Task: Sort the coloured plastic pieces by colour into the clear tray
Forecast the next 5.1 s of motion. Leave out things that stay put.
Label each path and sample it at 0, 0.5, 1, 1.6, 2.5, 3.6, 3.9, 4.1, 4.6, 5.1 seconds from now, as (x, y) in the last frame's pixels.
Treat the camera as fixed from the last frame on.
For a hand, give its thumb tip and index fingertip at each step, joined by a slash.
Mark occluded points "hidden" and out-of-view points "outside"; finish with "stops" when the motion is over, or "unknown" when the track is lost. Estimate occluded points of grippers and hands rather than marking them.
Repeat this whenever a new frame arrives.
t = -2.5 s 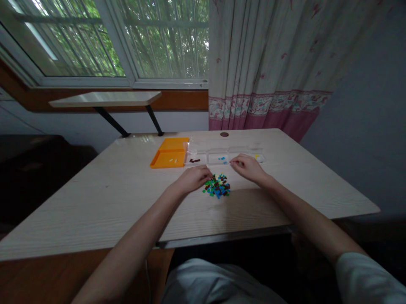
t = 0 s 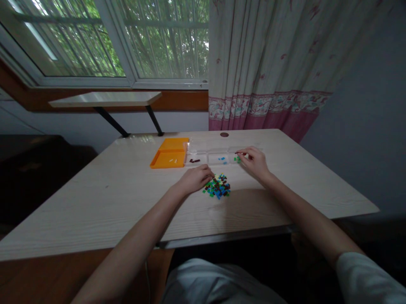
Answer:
small brown plastic piece: (236, 153) (205, 155) hidden hidden hidden (204, 161) stops
small brown plastic piece: hidden hidden (215, 169) (217, 167) (217, 168) (191, 158) hidden hidden hidden hidden
left hand: (211, 178)/(213, 178) (211, 178)/(211, 179) (213, 170)/(214, 174) (214, 172)/(216, 167) (215, 170)/(217, 168) (191, 159)/(190, 158) (200, 164)/(202, 163) (211, 173)/(213, 173) (215, 175)/(216, 174) (215, 174)/(215, 174)
right hand: (240, 154)/(237, 153) (208, 156)/(207, 156) (218, 172)/(215, 169) (221, 170)/(219, 168) (221, 170)/(218, 168) (228, 172)/(227, 172) (228, 173)/(227, 174) (226, 173)/(227, 174) (218, 174)/(218, 176) (219, 174)/(218, 172)

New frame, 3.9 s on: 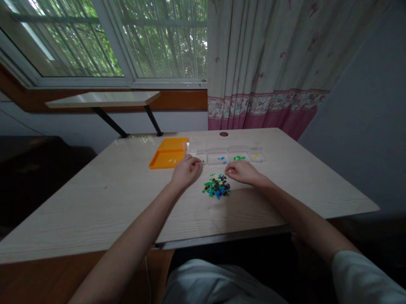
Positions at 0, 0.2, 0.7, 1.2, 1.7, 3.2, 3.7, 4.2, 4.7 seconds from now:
small yellow plastic piece: hidden hidden (216, 172) (215, 171) (221, 166) (257, 155) hidden hidden hidden
left hand: (199, 164)/(201, 163) (210, 173)/(212, 173) (214, 174)/(215, 174) (214, 173)/(214, 173) (209, 170)/(210, 170) (206, 175)/(208, 175) (210, 173)/(211, 174) (215, 172)/(215, 173) (214, 172)/(216, 172)
right hand: (227, 173)/(227, 173) (226, 172)/(226, 173) (217, 174)/(218, 175) (218, 173)/(218, 171) (223, 168)/(222, 167) (259, 154)/(258, 154) (223, 172)/(221, 172) (218, 173)/(217, 172) (220, 174)/(217, 172)

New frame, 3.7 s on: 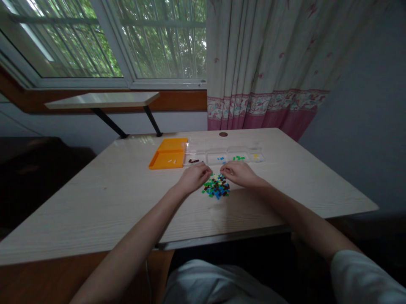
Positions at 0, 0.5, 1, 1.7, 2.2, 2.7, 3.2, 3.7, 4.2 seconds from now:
small green plastic piece: hidden (216, 171) (217, 171) (229, 157) (241, 152) hidden hidden hidden hidden
right hand: (222, 172)/(221, 173) (218, 174)/(217, 172) (220, 174)/(217, 173) (232, 160)/(229, 158) (243, 153)/(240, 153) (238, 157)/(235, 157) (218, 173)/(217, 173) stops

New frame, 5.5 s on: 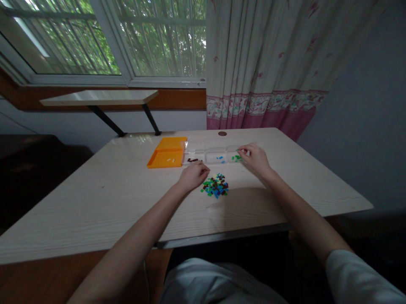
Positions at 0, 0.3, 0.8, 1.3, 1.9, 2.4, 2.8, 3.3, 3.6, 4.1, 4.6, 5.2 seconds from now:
small green plastic piece: hidden hidden hidden (216, 169) (217, 170) (226, 158) (226, 157) (228, 156) (235, 150) hidden hidden hidden
left hand: (208, 172)/(209, 172) (205, 173)/(208, 171) (210, 170)/(211, 172) (216, 170)/(216, 171) (218, 171)/(216, 172) (209, 174)/(214, 173) (210, 175)/(212, 175) (210, 175)/(211, 175) (209, 174)/(211, 175) (210, 172)/(211, 174) (214, 172)/(214, 172) (213, 170)/(214, 169)
right hand: (240, 152)/(238, 151) (244, 153)/(241, 152) (220, 171)/(218, 170) (219, 170)/(217, 169) (220, 171)/(217, 170) (226, 160)/(225, 158) (227, 160)/(226, 158) (228, 158)/(227, 157) (236, 152)/(234, 151) (236, 157)/(233, 156) (218, 174)/(216, 171) (217, 171)/(216, 168)

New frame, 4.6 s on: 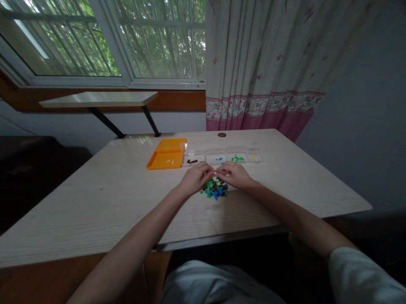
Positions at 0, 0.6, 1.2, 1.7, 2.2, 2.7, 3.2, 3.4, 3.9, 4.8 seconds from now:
small white plastic piece: (215, 172) (215, 169) (208, 163) (174, 157) hidden hidden hidden hidden hidden hidden
small brown plastic piece: hidden hidden hidden hidden hidden (216, 173) (216, 171) (215, 167) (211, 164) (192, 154)
left hand: (213, 173)/(213, 174) (213, 171)/(214, 171) (208, 165)/(208, 164) (178, 159)/(177, 160) (196, 164)/(199, 163) (215, 175)/(215, 172) (214, 174)/(215, 171) (212, 170)/(213, 167) (210, 168)/(210, 163) (191, 158)/(192, 155)
right hand: (218, 175)/(216, 172) (217, 173)/(215, 170) (225, 180)/(223, 178) (227, 178)/(225, 178) (227, 176)/(224, 177) (218, 172)/(217, 173) (217, 173)/(217, 174) (220, 170)/(219, 171) (223, 176)/(222, 176) (224, 174)/(222, 174)

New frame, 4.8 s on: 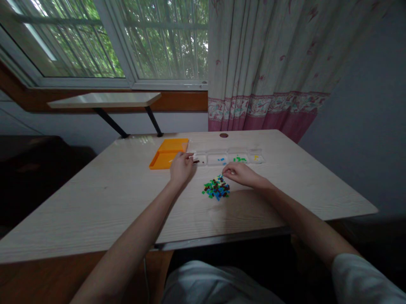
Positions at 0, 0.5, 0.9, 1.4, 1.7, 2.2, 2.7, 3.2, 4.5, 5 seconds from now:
small green plastic piece: hidden (218, 174) (217, 173) (217, 171) (225, 163) (227, 161) (233, 157) hidden hidden hidden
left hand: (192, 158)/(194, 155) (216, 175)/(217, 173) (214, 174)/(216, 173) (215, 173)/(217, 173) (208, 169)/(211, 167) (207, 177)/(214, 176) (207, 176)/(210, 175) (206, 175)/(208, 175) (215, 173)/(216, 172) (214, 173)/(215, 172)
right hand: (225, 174)/(224, 175) (221, 173)/(219, 172) (218, 175)/(218, 172) (219, 174)/(219, 173) (227, 165)/(225, 165) (230, 163)/(228, 162) (235, 159)/(233, 158) (240, 158)/(238, 157) (220, 173)/(218, 172) (220, 173)/(217, 172)

